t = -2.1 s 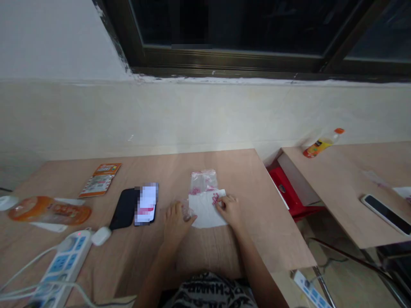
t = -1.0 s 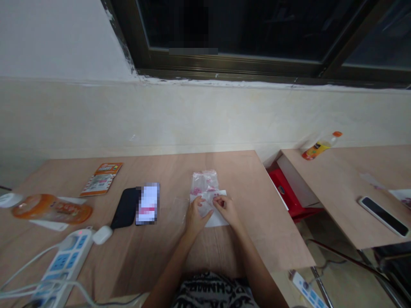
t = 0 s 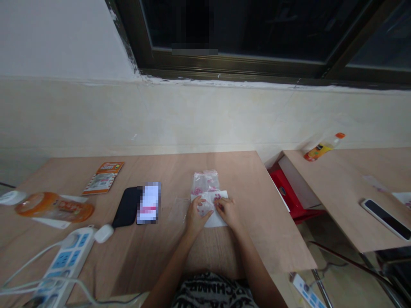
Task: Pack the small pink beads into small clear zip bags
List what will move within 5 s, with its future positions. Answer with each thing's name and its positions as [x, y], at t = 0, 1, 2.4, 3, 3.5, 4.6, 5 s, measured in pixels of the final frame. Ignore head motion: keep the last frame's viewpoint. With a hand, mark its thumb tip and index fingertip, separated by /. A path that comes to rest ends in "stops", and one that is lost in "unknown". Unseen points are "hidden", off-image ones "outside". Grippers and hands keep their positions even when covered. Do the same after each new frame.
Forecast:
left hand: [210, 211]/[201, 197] [211, 211]/[201, 197] [211, 213]/[203, 197] [210, 213]/[203, 198] [211, 213]/[203, 198] [198, 204]/[202, 198] [198, 204]/[202, 199]

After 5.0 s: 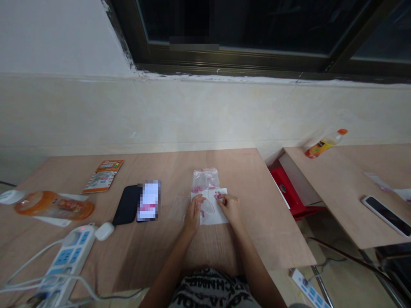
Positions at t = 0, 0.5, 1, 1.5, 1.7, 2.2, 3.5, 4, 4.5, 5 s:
thin white picker stick: [223, 194] [222, 195] [221, 196] [223, 193] [223, 193] [223, 193] [219, 200] [218, 201] [220, 198] [222, 197]
left hand: [198, 202]/[202, 196] [198, 201]/[202, 196] [198, 201]/[201, 195] [197, 201]/[201, 196] [197, 201]/[201, 196] [198, 201]/[201, 196] [198, 201]/[201, 196] [198, 201]/[201, 196] [198, 201]/[201, 196] [206, 204]/[204, 198]
right hand: [218, 199]/[218, 199] [218, 199]/[217, 200] [215, 201]/[214, 202] [220, 196]/[219, 195] [220, 196]/[219, 195] [221, 197]/[218, 196] [212, 204]/[212, 206] [211, 205]/[211, 208] [214, 202]/[213, 205] [216, 202]/[216, 203]

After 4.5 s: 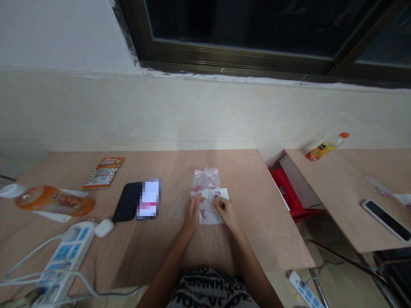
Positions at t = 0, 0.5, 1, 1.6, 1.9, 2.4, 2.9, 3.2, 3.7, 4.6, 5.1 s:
small clear zip bag: [205, 207] [204, 207] [202, 211] [206, 201] [207, 202] [208, 201] [207, 202] [203, 198] [201, 180] [197, 181] [197, 181]
thin white picker stick: [220, 198] [222, 197] [220, 206] [223, 196] [223, 195] [223, 195] [222, 194] [221, 189] stops
left hand: [198, 200]/[201, 196] [206, 204]/[204, 198] [203, 202]/[200, 197] [203, 201]/[198, 198] [206, 204]/[200, 198] [208, 204]/[199, 197] [211, 205]/[205, 196] [200, 189]/[194, 183] [200, 172]/[196, 164] [188, 200]/[175, 190] [191, 201]/[179, 191]
right hand: [214, 202]/[213, 205] [216, 202]/[216, 203] [213, 210]/[212, 213] [213, 206]/[213, 203] [215, 203]/[214, 205] [214, 202]/[215, 206] [211, 203]/[212, 206] [219, 195]/[217, 193] [223, 194]/[220, 194] stops

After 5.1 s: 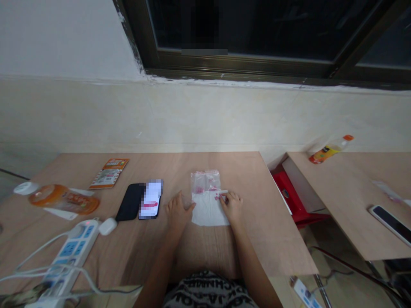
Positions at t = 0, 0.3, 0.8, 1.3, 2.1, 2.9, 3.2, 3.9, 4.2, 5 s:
small clear zip bag: [184, 204] [184, 203] [206, 204] stops
thin white picker stick: [223, 192] [223, 192] [224, 192] [217, 198] [225, 192] [219, 197] [223, 193] stops
left hand: [192, 203]/[181, 192] [192, 204]/[182, 191] [212, 210]/[208, 194] stops
right hand: [222, 196]/[222, 197] [221, 196]/[221, 197] [222, 197]/[222, 197] [208, 205]/[210, 205] [223, 195]/[221, 193] [214, 201]/[214, 202] [220, 198]/[219, 197] [221, 199]/[219, 199] stops

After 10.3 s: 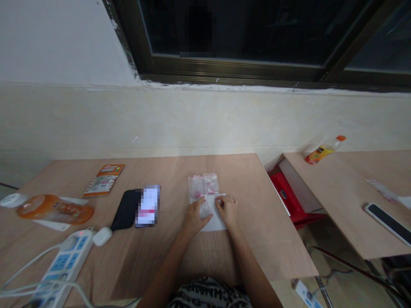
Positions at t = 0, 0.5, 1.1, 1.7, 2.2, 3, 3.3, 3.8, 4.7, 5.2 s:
small clear zip bag: [205, 209] [205, 208] [203, 209] [201, 218] [204, 217] [205, 213] [204, 206] [201, 185] [197, 186] [197, 186]
thin white picker stick: [220, 196] [220, 196] [215, 201] hidden hidden hidden hidden [205, 173] [223, 186] [223, 187]
left hand: [210, 215]/[204, 198] [210, 215]/[204, 198] [208, 213]/[204, 198] [198, 205]/[196, 198] [201, 206]/[195, 199] [203, 206]/[196, 201] [205, 204]/[198, 200] [201, 180]/[195, 178] [132, 203]/[122, 203] [137, 200]/[121, 200]
right hand: [217, 200]/[216, 200] [218, 200]/[216, 201] [207, 209]/[207, 210] [209, 210]/[208, 210] [213, 210]/[211, 205] [210, 208]/[209, 201] [209, 205]/[207, 197] [202, 181]/[202, 173] [221, 189]/[220, 188] [220, 189]/[219, 189]

